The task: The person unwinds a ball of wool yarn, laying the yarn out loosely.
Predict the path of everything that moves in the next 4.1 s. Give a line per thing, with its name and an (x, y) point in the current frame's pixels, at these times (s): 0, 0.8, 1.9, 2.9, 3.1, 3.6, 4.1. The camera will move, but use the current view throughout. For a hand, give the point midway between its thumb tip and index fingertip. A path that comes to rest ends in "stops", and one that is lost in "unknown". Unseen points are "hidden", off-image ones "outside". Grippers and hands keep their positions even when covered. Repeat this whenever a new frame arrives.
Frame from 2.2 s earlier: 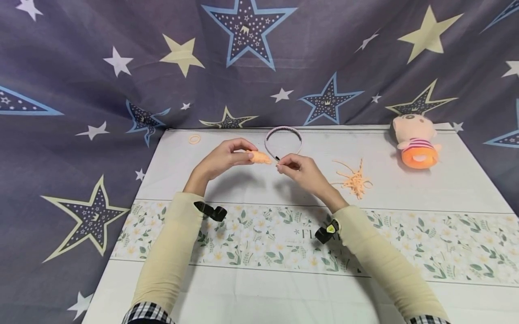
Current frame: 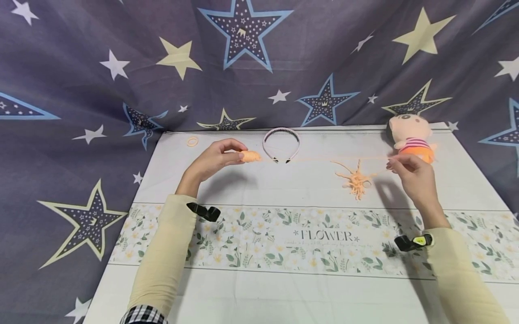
small orange yarn ball: (250, 157) (248, 164) (239, 156) (235, 146) (231, 142) (233, 141) (241, 141)
left hand: (240, 154) (241, 157) (235, 147) (230, 145) (226, 140) (228, 139) (235, 141)
right hand: (383, 160) (389, 157) (396, 159) (406, 162) (409, 164) (398, 170) (381, 168)

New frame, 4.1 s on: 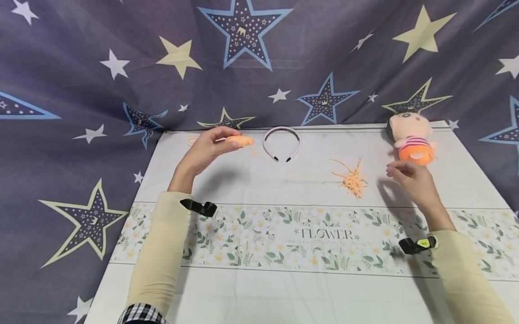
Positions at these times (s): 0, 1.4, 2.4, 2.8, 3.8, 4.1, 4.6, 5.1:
small orange yarn ball: (241, 140) (265, 149) (255, 147) (253, 143) (251, 142) (249, 142) (247, 143) (242, 145)
left hand: (235, 140) (256, 147) (247, 145) (244, 143) (240, 142) (240, 143) (237, 142) (232, 144)
right hand: (381, 167) (276, 166) (319, 158) (331, 161) (354, 160) (359, 159) (373, 158) (389, 160)

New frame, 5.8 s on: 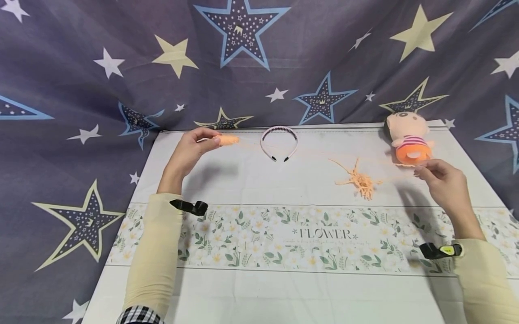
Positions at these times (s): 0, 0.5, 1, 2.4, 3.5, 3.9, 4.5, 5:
small orange yarn ball: (228, 140) (231, 139) (250, 141) (268, 145) (244, 142) (239, 141) (247, 144) (257, 146)
loose orange yarn: (361, 182) (361, 182) (354, 184) (331, 182) (352, 184) (354, 185) (355, 186) (348, 182)
left hand: (217, 138) (220, 137) (238, 139) (256, 144) (233, 140) (229, 140) (236, 143) (245, 143)
right hand: (411, 167) (401, 171) (376, 170) (299, 153) (379, 161) (394, 169) (371, 174) (345, 161)

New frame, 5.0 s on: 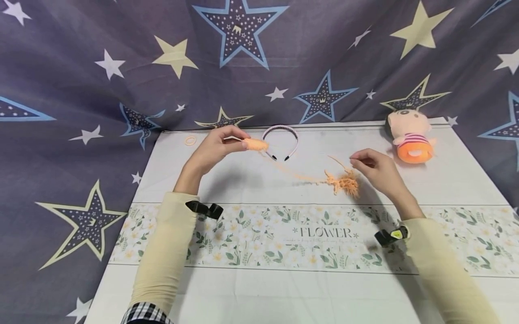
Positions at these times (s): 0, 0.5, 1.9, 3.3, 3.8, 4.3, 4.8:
small orange yarn ball: (256, 145) (262, 147) (255, 145) (245, 141) (247, 142) (250, 143) (254, 144)
left hand: (244, 142) (250, 144) (242, 143) (232, 140) (234, 140) (238, 141) (241, 142)
right hand: (345, 160) (288, 156) (325, 151) (396, 166) (383, 172) (366, 168) (323, 154)

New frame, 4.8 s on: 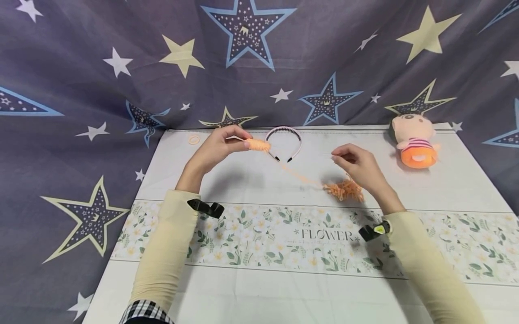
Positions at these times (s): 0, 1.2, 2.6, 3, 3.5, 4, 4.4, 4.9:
small orange yarn ball: (259, 145) (258, 146) (250, 143) (249, 142) (245, 140) (247, 140) (250, 142) (255, 142)
left hand: (246, 142) (247, 144) (238, 141) (236, 141) (234, 140) (235, 139) (238, 140) (242, 139)
right hand: (327, 156) (295, 151) (376, 157) (396, 164) (414, 168) (401, 172) (382, 175) (353, 163)

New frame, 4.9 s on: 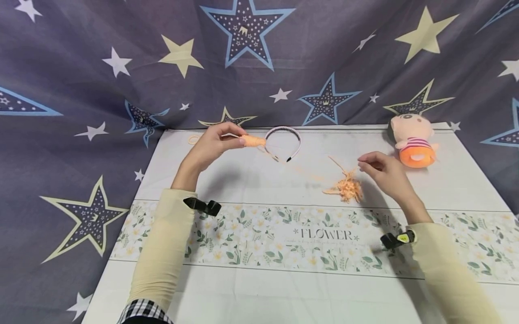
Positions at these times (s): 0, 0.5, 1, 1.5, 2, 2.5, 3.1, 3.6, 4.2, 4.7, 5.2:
small orange yarn ball: (254, 141) (255, 141) (257, 142) (256, 143) (254, 144) (251, 143) (247, 143) (246, 143) (245, 142) (240, 132) (237, 133)
left hand: (241, 139) (243, 140) (244, 140) (243, 141) (242, 141) (239, 140) (235, 140) (234, 140) (232, 139) (226, 130) (223, 131)
right hand: (352, 163) (290, 156) (263, 163) (287, 153) (315, 147) (343, 147) (385, 154) (402, 160) (400, 161) (402, 161) (406, 161)

